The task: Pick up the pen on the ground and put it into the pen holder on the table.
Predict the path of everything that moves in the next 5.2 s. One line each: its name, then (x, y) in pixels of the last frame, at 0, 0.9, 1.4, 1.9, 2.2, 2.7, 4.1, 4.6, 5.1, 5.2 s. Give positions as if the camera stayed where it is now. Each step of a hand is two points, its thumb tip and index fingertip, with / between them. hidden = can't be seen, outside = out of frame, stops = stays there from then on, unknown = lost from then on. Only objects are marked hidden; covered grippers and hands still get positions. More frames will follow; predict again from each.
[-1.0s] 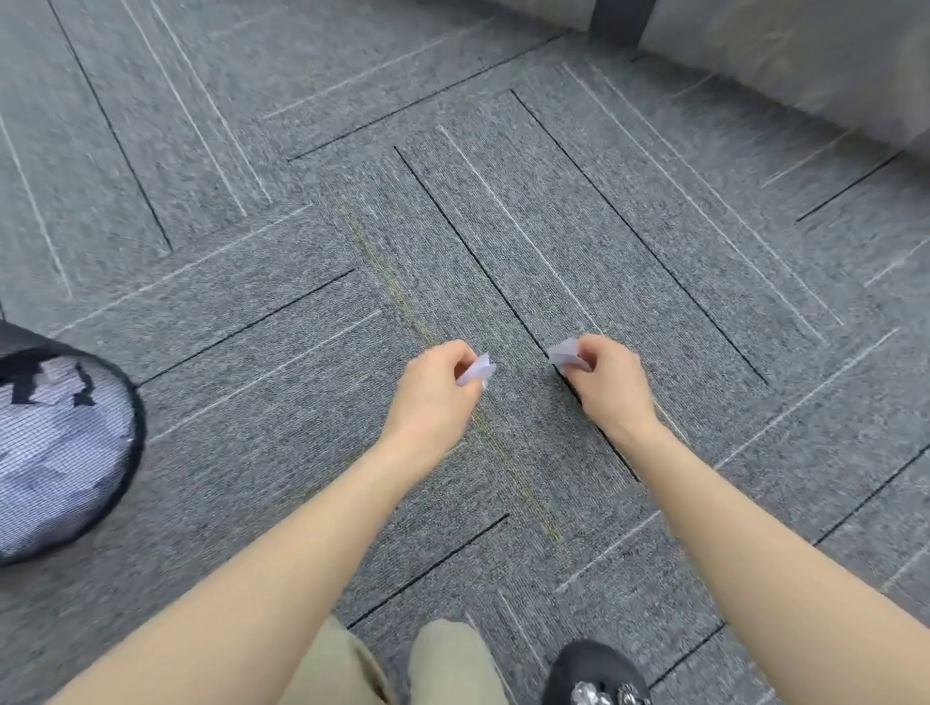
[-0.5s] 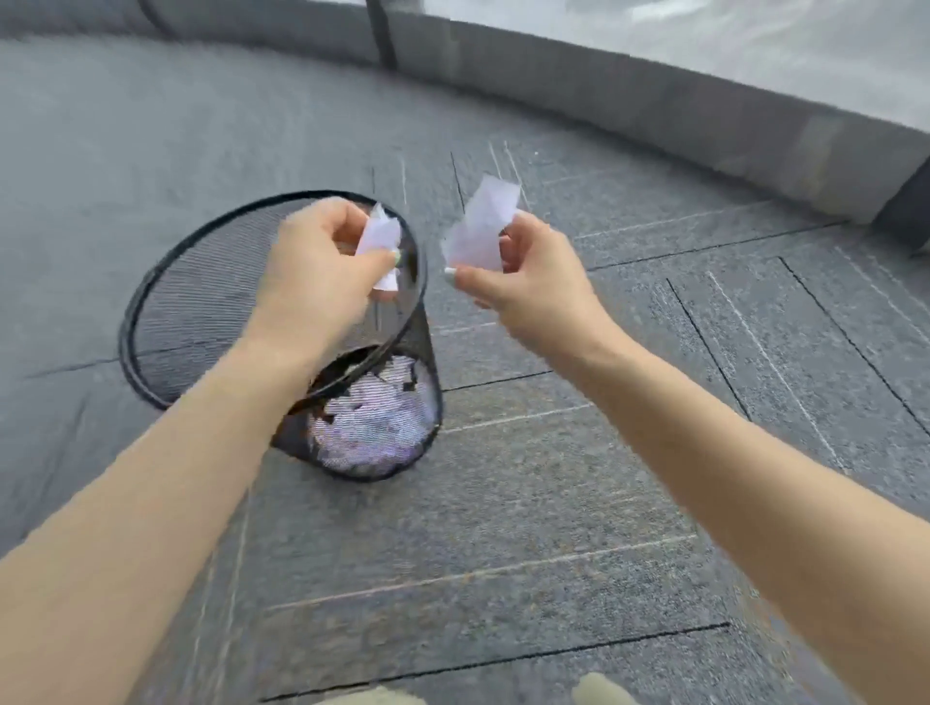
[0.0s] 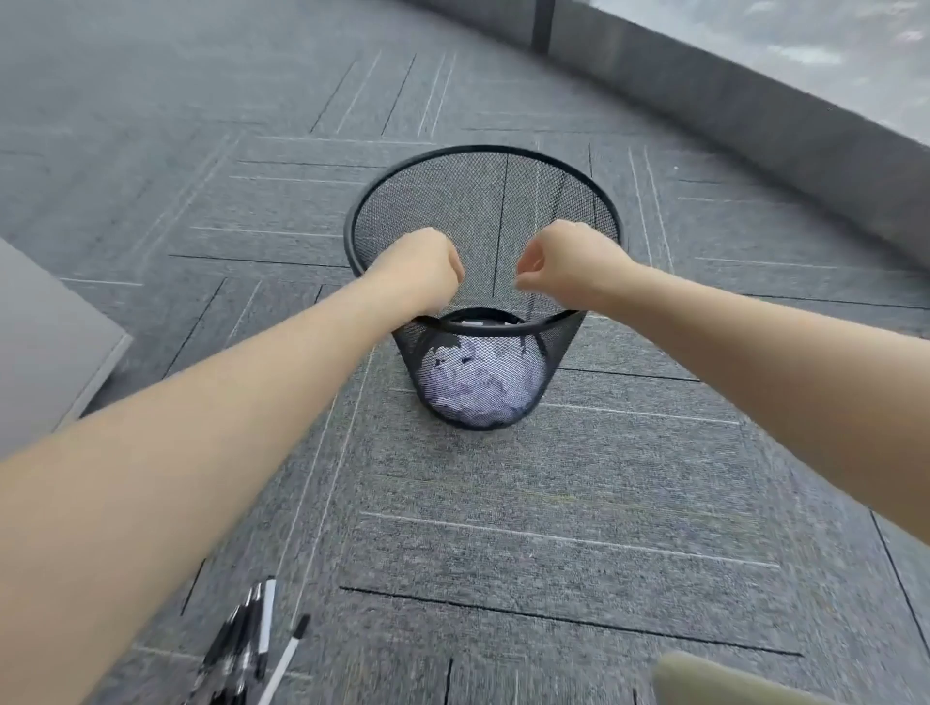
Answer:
bunch of black and white pens: (240, 640) (240, 640) (240, 640) (240, 640) (240, 640) (246, 632) (237, 597) outside hidden hidden
white markers with red and black caps: hidden outside outside (264, 687) (270, 680) (268, 619) (265, 600) outside hidden hidden
left hand: (440, 265)/(468, 271) (241, 671)/(193, 654) outside outside outside (207, 669)/(212, 662) (227, 625)/(202, 626) outside unknown
right hand: (511, 282)/(515, 282) outside outside (307, 681)/(285, 674) (294, 680)/(285, 663) (283, 613)/(289, 631) (264, 603)/(256, 621) (36, 561)/outside unknown

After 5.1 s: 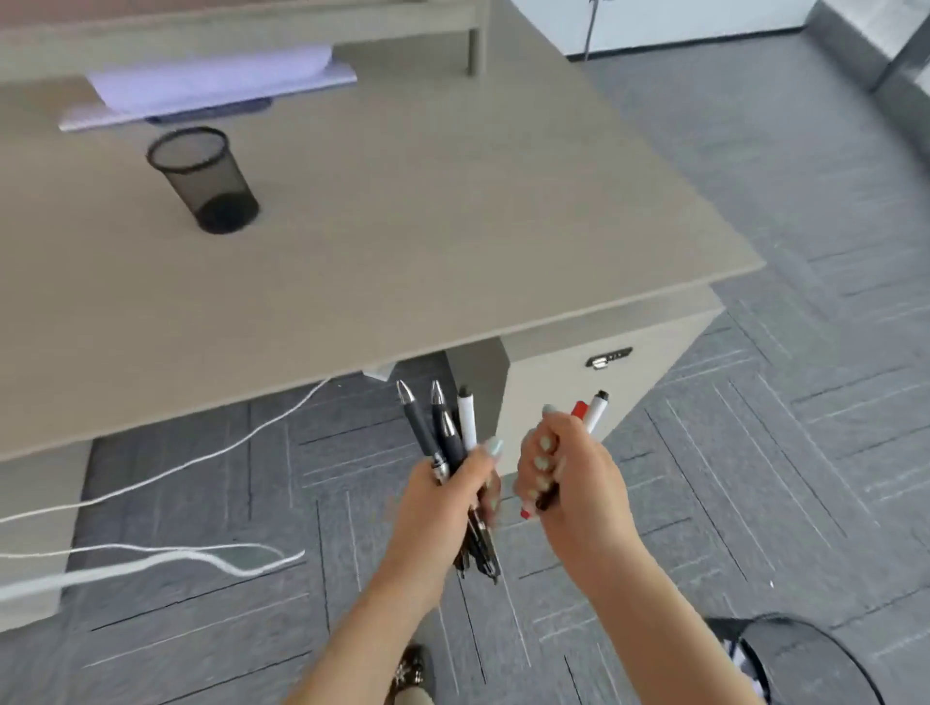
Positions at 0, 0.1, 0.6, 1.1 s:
bunch of black and white pens: (456, 472) (392, 390) outside (69, 53)
white markers with red and black caps: (564, 451) (531, 364) (277, 83) (213, 75)
left hand: (508, 437)/(495, 497) (442, 344)/(437, 401) (13, 21)/(12, 51) (76, 23)/(75, 38)
right hand: (536, 416)/(554, 455) (512, 325)/(501, 350) (270, 80)/(241, 76) (202, 62)/(206, 84)

